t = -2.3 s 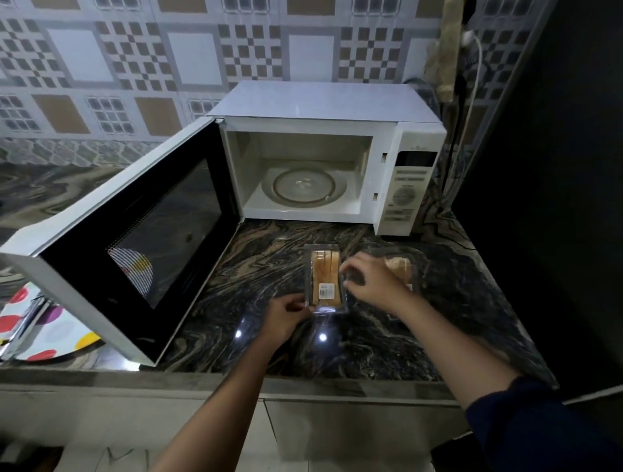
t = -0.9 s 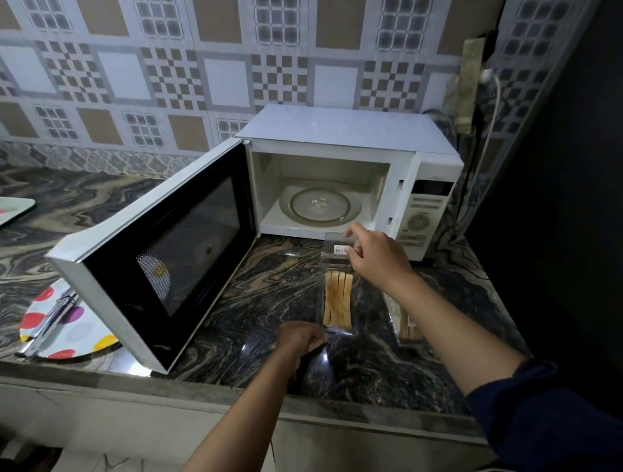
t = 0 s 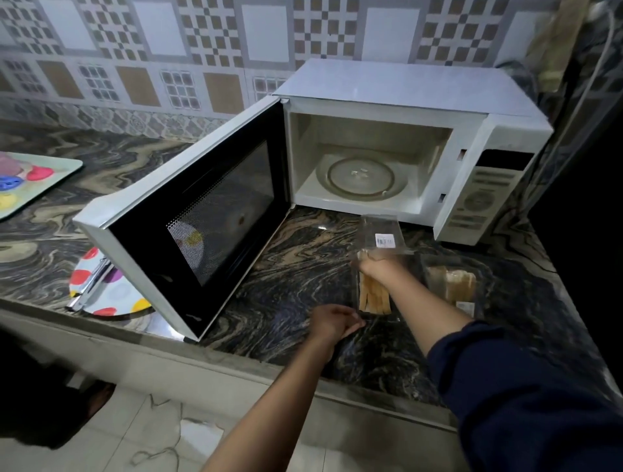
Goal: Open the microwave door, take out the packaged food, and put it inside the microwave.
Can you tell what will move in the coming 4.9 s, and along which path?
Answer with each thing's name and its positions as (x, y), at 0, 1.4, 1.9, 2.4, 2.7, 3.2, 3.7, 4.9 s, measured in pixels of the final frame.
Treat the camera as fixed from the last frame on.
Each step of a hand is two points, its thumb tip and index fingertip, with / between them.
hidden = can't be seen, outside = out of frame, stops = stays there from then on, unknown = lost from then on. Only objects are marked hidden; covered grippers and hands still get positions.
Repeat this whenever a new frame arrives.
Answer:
clear plastic sandwich box: (455, 290) (455, 290) (455, 290) (455, 290) (455, 290) (455, 290) (455, 290) (456, 311)
triangular sandwich: (374, 289) (462, 273) (406, 193) (377, 174) (377, 175) (376, 173) stops
left hand: (358, 320)/(359, 314) (345, 309)/(348, 309) (335, 268)/(325, 249) (335, 238)/(330, 217) (336, 237)/(330, 216) (333, 241)/(328, 221) (323, 297)/(316, 272) (446, 360)/(434, 346)
right hand: (353, 260)/(364, 262) (455, 248)/(479, 246) (400, 175)/(419, 171) (371, 145)/(374, 152) (372, 146)/(371, 152) (365, 153)/(383, 146) (439, 230)/(444, 229) (459, 355)/(452, 357)

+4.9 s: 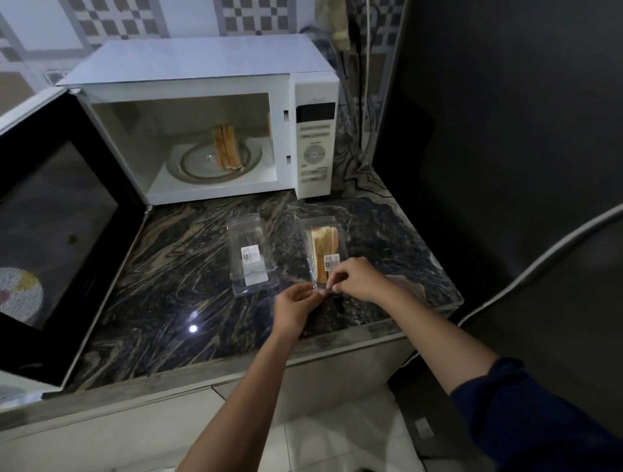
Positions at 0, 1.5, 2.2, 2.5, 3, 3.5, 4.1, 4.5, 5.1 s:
triangular sandwich: (324, 251) (323, 257) (328, 254) (362, 254) (406, 237) (320, 182) (208, 152) (206, 162) (198, 167)
left hand: (323, 295)/(315, 288) (326, 296)/(317, 292) (330, 295)/(322, 289) (334, 285)/(324, 283) (331, 295)/(316, 271) (276, 333)/(270, 300) (194, 270)/(182, 249) (200, 230)/(188, 212) (200, 227)/(189, 209)
right hand: (332, 287)/(326, 291) (314, 248)/(333, 237) (315, 252)/(324, 245) (350, 256)/(364, 249) (394, 236)/(412, 230) (302, 187)/(328, 176) (191, 152)/(211, 142) (186, 151)/(218, 138) (182, 128)/(207, 131)

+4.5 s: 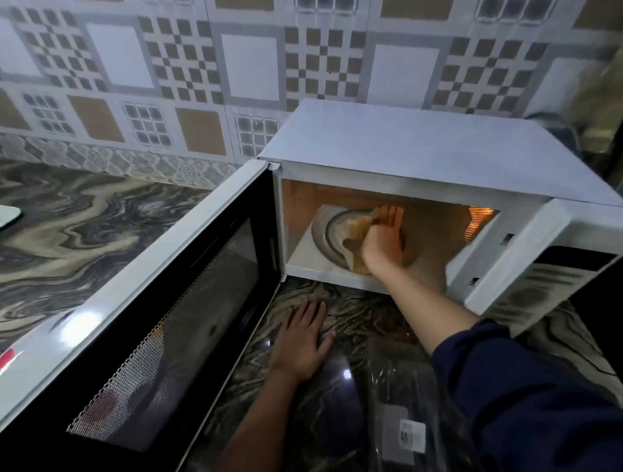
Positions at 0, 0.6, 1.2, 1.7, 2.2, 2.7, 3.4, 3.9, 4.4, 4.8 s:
clear plastic sandwich box: (407, 414) (407, 414) (407, 414) (407, 414) (407, 414) (394, 415) (413, 431) (405, 431) (405, 431) (406, 421)
clear plastic sandwich box: (540, 462) (540, 462) (540, 462) (540, 462) (540, 462) (540, 462) (540, 462) (542, 453) (531, 463) (524, 461)
triangular sandwich: (358, 241) (349, 246) (355, 229) stops
left hand: (332, 328)/(323, 297) (334, 326)/(324, 294) (334, 327)/(325, 293) (334, 329)/(325, 299) (373, 382)/(371, 377) (366, 468)/outside (423, 424)/(393, 401) outside outside (482, 471)/(447, 443)
right hand: (346, 230)/(382, 219) (352, 205)/(373, 209) (352, 227)/(362, 228) (370, 225)/(384, 214) (418, 361)/(452, 352) outside (506, 429)/(509, 441) outside outside outside/(569, 470)

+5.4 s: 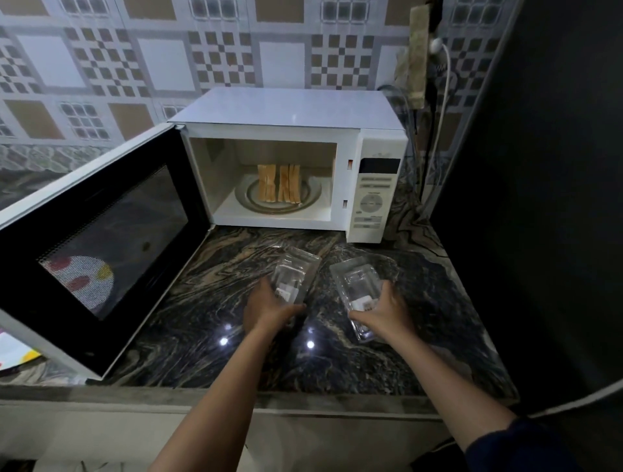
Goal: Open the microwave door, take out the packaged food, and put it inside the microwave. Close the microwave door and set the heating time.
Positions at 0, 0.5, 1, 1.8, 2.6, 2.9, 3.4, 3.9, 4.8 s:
clear plastic sandwich box: (293, 278) (290, 288) (279, 285) (256, 97) (275, 85) stops
clear plastic sandwich box: (359, 296) (354, 293) (348, 296) (344, 93) (332, 97) (334, 99) (330, 97) stops
microwave door with dark window: (109, 243) (109, 243) (109, 243) (109, 243) (109, 243) (109, 243) (109, 243) (109, 243) (136, 238)
left hand: (308, 306)/(276, 283) (303, 321)/(275, 278) (294, 318)/(262, 276) (273, 130)/(225, 86) (284, 101)/(268, 81) (286, 102)/(268, 91) (274, 95)/(255, 94) (212, 120)/(198, 117) outside/(6, 270)
right hand: (347, 313)/(375, 286) (341, 324)/(367, 272) (337, 331)/(362, 276) (322, 114)/(364, 61) (314, 111)/(331, 100) (313, 106)/(338, 100) (329, 97)/(341, 99) (320, 131)/(319, 133) outside

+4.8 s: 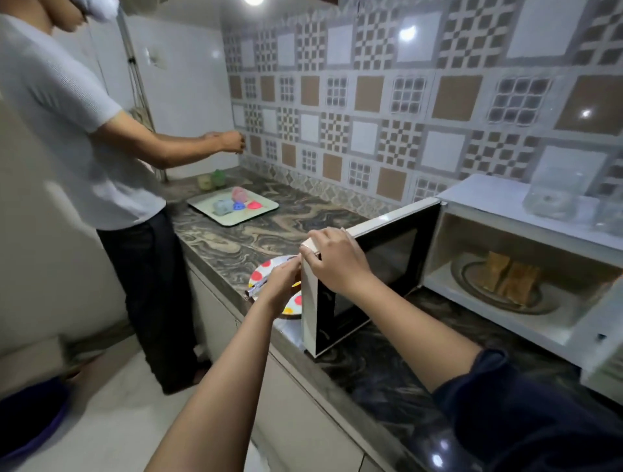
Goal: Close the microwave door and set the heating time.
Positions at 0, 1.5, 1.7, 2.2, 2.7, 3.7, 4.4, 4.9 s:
microwave door with dark window: (375, 271) (490, 278) (488, 278) (489, 275) (482, 273) (492, 272) stops
left hand: (308, 258)/(323, 262) (611, 346)/(606, 350) (604, 346)/(598, 353) (604, 340)/(598, 342) (607, 338)/(598, 341) (605, 339)/(595, 345) (601, 339)/(596, 343) (556, 366)/(558, 359)
right hand: (302, 245)/(311, 239) outside outside outside outside outside outside outside

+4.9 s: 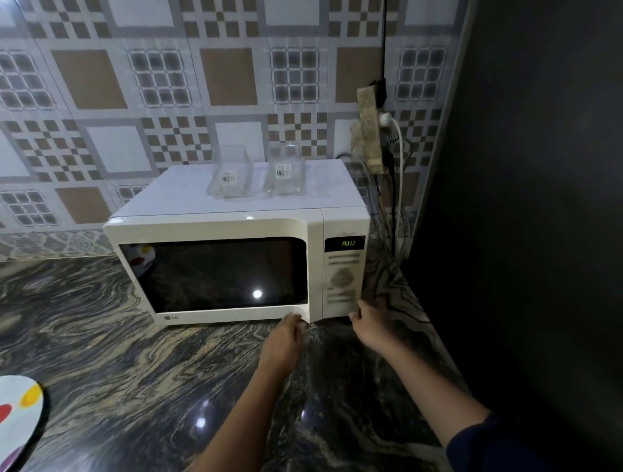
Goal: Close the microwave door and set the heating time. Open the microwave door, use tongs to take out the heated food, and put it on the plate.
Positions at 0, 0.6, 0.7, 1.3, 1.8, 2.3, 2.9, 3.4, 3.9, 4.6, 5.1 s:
left hand: (300, 325)/(301, 314) (306, 371)/(295, 346) (307, 372)/(295, 345) (307, 371)/(297, 343) (309, 371)/(298, 342) (309, 371)/(298, 342) (309, 371)/(298, 342) (309, 371)/(298, 342) (310, 371)/(298, 343) (313, 263)/(316, 264) (311, 262)/(310, 269)
right hand: (351, 311)/(354, 300) (344, 367)/(348, 342) (344, 367)/(348, 342) (344, 366)/(347, 340) (344, 366)/(347, 340) (352, 339)/(357, 328) (341, 301)/(353, 290) (342, 301)/(352, 294) (361, 250)/(370, 233) (334, 221)/(332, 203) (334, 221)/(332, 202)

